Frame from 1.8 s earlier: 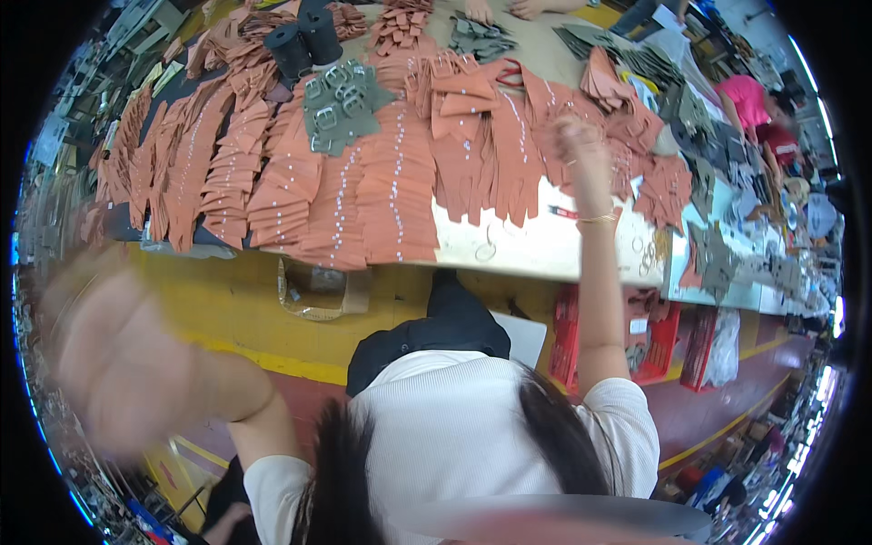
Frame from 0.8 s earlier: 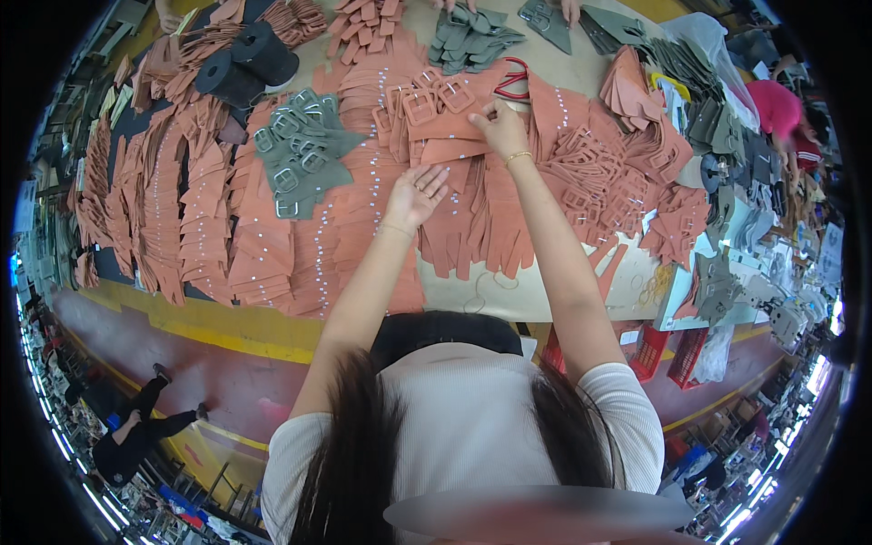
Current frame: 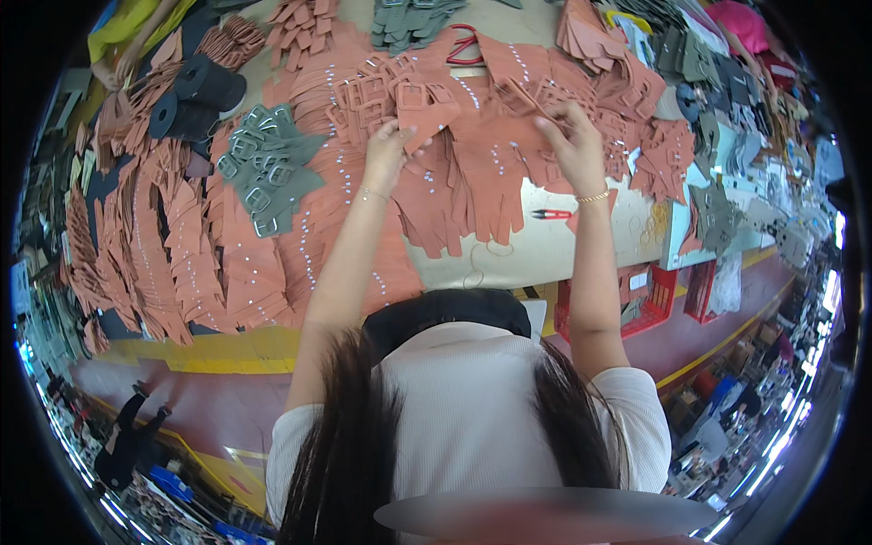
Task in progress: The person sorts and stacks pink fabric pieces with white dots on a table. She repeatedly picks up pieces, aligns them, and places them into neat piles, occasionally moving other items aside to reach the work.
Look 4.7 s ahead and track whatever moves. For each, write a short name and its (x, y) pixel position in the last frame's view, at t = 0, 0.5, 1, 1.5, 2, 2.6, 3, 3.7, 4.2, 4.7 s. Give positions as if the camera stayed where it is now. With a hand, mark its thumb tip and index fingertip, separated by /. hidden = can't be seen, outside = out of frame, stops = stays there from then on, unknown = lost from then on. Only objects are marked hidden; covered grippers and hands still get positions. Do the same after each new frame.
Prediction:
pink slotted piece without buckles: (595, 220) (595, 220) (597, 220) (665, 203) (676, 152) stops
pink two-buckle piece: (525, 120) (562, 218) (534, 241) (534, 241) (534, 241) (537, 241) (535, 244) (552, 249) stops
pink two-buckle piece: (426, 114) (508, 203) (457, 258) (452, 257) (459, 258) (464, 258) (473, 257) (478, 260) (478, 260) hidden
pink two-buckle piece: hidden hidden hidden hidden hidden hidden (399, 133) (399, 133) (409, 134) (469, 247)
left hand: (413, 127)/(415, 123) (472, 212)/(478, 199) (431, 269)/(430, 263) (422, 269)/(422, 262) (426, 270)/(424, 265) (426, 272)/(421, 261) (434, 271)/(429, 261) (381, 162)/(360, 159) (377, 190)/(371, 181) (447, 253)/(441, 248)
right hand: (539, 119)/(546, 115) (582, 229)/(583, 228) (592, 238)/(605, 235) (663, 206)/(665, 199) (674, 176)/(680, 177) (548, 245)/(564, 229) (553, 242)/(557, 237) (508, 155)/(508, 149) (424, 102)/(425, 87) (504, 159)/(507, 149)

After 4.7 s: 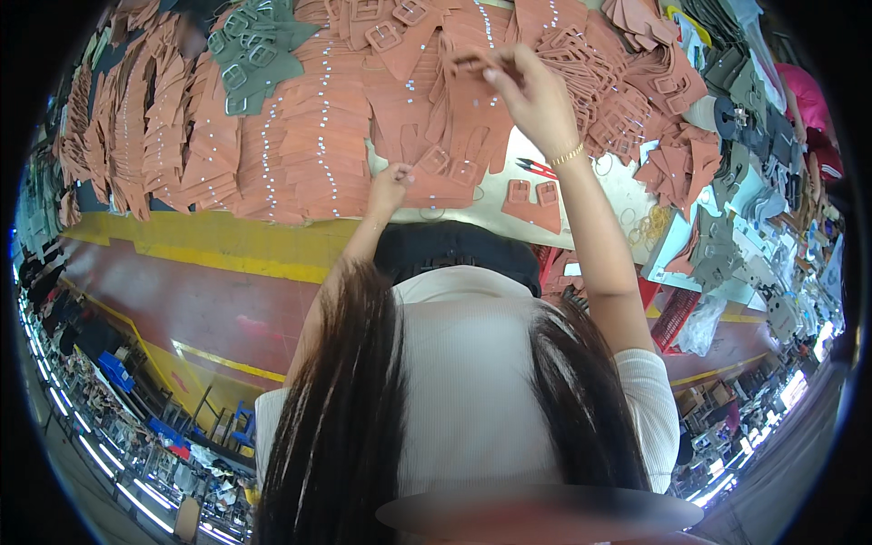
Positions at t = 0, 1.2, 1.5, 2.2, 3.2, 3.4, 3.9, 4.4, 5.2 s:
pink two-buckle piece: (470, 82) (441, 173) (441, 173) hidden hidden hidden hidden hidden hidden
pink two-buckle piece: (406, 38) (405, 37) (409, 35) (445, 159) hidden hidden hidden hidden hidden
pink two-buckle piece: hidden hidden hidden (401, 16) (444, 155) stops
pink two-buckle piece: hidden hidden hidden hidden hidden (390, 12) (387, 14) (383, 18) (502, 103)
left hand: (415, 176)/(411, 170) (384, 57)/(373, 57) (397, 48)/(385, 49) (431, 154)/(420, 148) (411, 133)/(407, 128) (366, 66)/(361, 61) (369, 28)/(351, 18) (378, 27)/(358, 19) (466, 82)/(456, 69)
right hand: (490, 74)/(497, 67) (445, 33)/(447, 27) (426, 3)/outside (404, 28)/(419, 14) (475, 138)/(489, 133) (457, 85)/(466, 70) (403, 9)/outside (405, 4)/outside (496, 103)/(505, 70)

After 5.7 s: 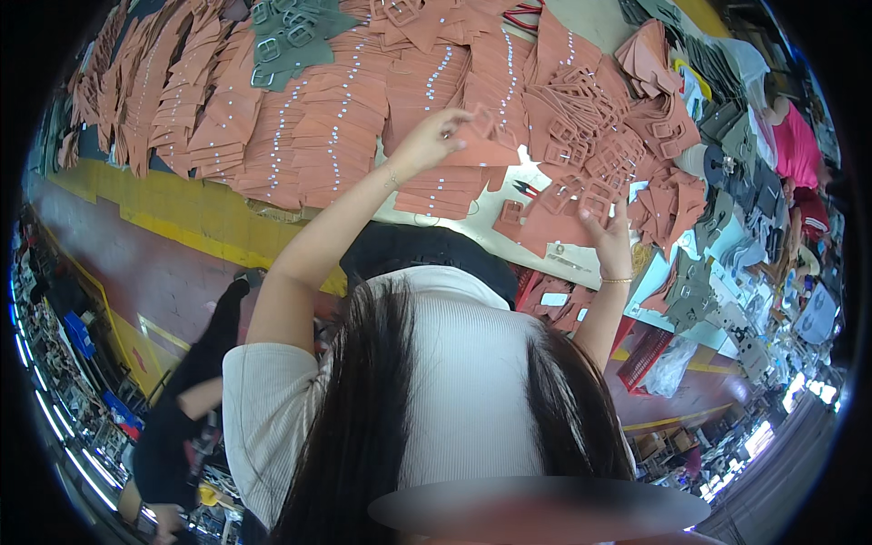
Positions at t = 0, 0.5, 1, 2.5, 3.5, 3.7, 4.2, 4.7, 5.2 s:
pink two-buckle piece: (563, 218) (448, 161) (462, 168) hidden hidden hidden hidden hidden hidden
pink two-buckle piece: (480, 142) (429, 127) (438, 138) hidden hidden hidden hidden hidden hidden
pink two-buckle piece: hidden (419, 21) (419, 21) (411, 15) (450, 128) (450, 128) hidden hidden hidden
pink two-buckle piece: hidden hidden hidden hidden (428, 21) (424, 20) (445, 89) (453, 119) (453, 119)
left hand: (464, 144)/(468, 120) (420, 146)/(422, 134) (419, 143)/(417, 145) (385, 35)/(368, 23) (390, 20)/(378, 24) (387, 21)/(375, 25) (388, 23)/(375, 26) (383, 18)/(372, 26) (385, 14)/(375, 21)
right hand: (582, 210)/(598, 189) (473, 157)/(483, 136) (482, 166)/(505, 150) outside (471, 39)/(483, 29) (446, 13)/(461, 3) (474, 94)/(481, 80) (475, 44)/(486, 39) (443, 13)/(459, 13)

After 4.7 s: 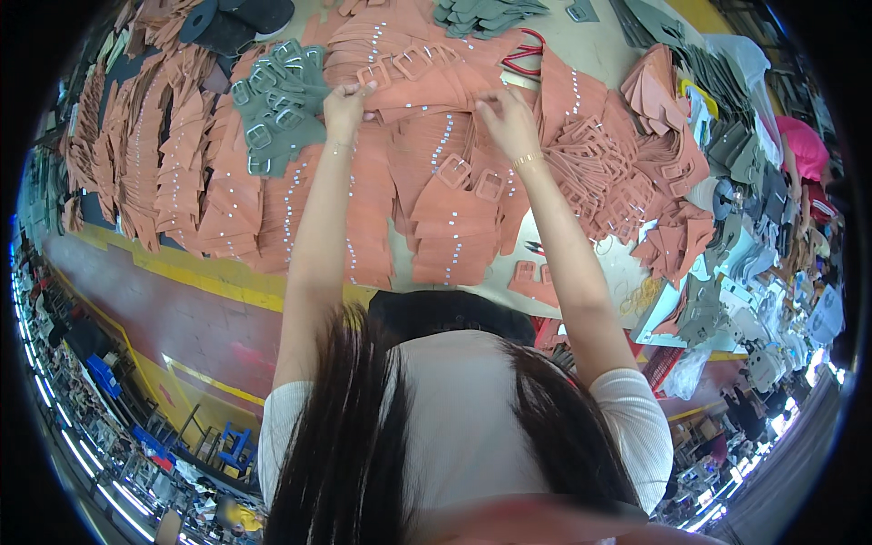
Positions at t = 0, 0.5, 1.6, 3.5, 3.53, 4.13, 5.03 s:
pink two-buckle piece: (422, 82) (411, 73) (570, 269) (530, 272) stops
stack of pink buckle pieces: hidden hidden (389, 71) (418, 78) (418, 78) (382, 76) (405, 85)
left hand: (374, 82)/(363, 89) (375, 77)/(366, 84) (358, 93)/(354, 97) (383, 99)/(378, 96) (383, 100)/(378, 96) (354, 93)/(373, 89) (361, 85)/(378, 85)
right hand: (476, 108)/(487, 98) (438, 69)/(454, 67) (585, 280)/(589, 270) (454, 53)/(467, 56) (452, 52)/(465, 54) (411, 46)/(419, 46) (435, 67)/(441, 63)

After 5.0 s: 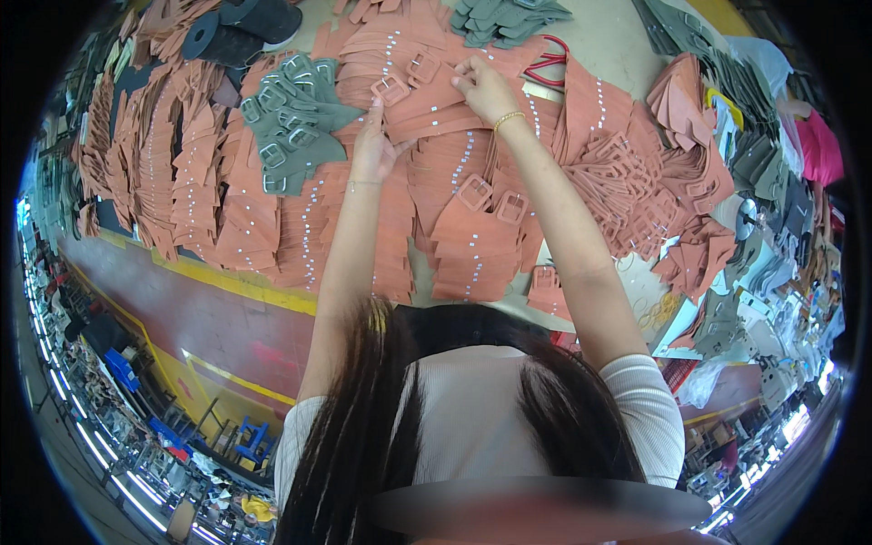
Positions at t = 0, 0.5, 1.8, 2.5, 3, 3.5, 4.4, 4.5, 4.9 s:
stack of pink buckle pieces: (422, 98) (422, 98) (575, 296) (622, 459) (630, 466) (578, 261) (562, 279) stops
stack of pink buckle pieces: hidden hidden (456, 110) (456, 110) (456, 110) (456, 110) (456, 110) (444, 103) (435, 93)
left hand: (376, 100)/(395, 98) (395, 101)/(393, 100) (508, 300)/(520, 231) (529, 466)/(556, 503) (540, 454)/(575, 505) (564, 265)/(549, 256) (402, 134)/(399, 128) (390, 124)/(383, 117) (401, 115)/(396, 112)
right hand: (454, 79)/(460, 74) (456, 83)/(461, 77) (610, 289)/(616, 255) (635, 432)/(634, 468) (660, 434)/(649, 459) (589, 274)/(592, 259) (512, 151)/(515, 140) (485, 120)/(491, 110) (466, 88)/(486, 89)

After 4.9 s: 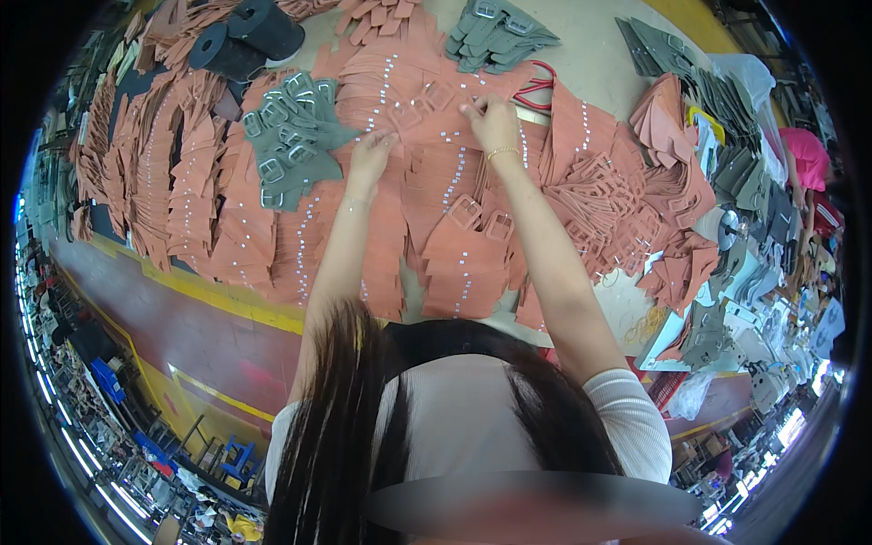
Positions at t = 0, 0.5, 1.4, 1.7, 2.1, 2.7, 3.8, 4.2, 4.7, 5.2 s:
stack of pink buckle pieces: (429, 116) (434, 109) (474, 269) (486, 299) (498, 304) (518, 317) (539, 310) (536, 328) (563, 265) (564, 264)
left hand: (396, 136)/(390, 133) (405, 117)/(402, 116) (443, 228)/(484, 216) (441, 248)/(485, 231) (438, 257)/(501, 245) (453, 265)/(518, 257) (488, 269)/(537, 274) (506, 289)/(536, 302) (541, 267)/(534, 251) (568, 158)/(555, 149)
right hand: (458, 111)/(477, 113) (456, 120)/(484, 103) (488, 264)/(516, 235) (500, 284)/(528, 265) (520, 285)/(536, 269) (539, 293)/(574, 274) (555, 293)/(581, 268) (536, 326)/(548, 303) (568, 267)/(580, 246) (591, 244)/(615, 228)

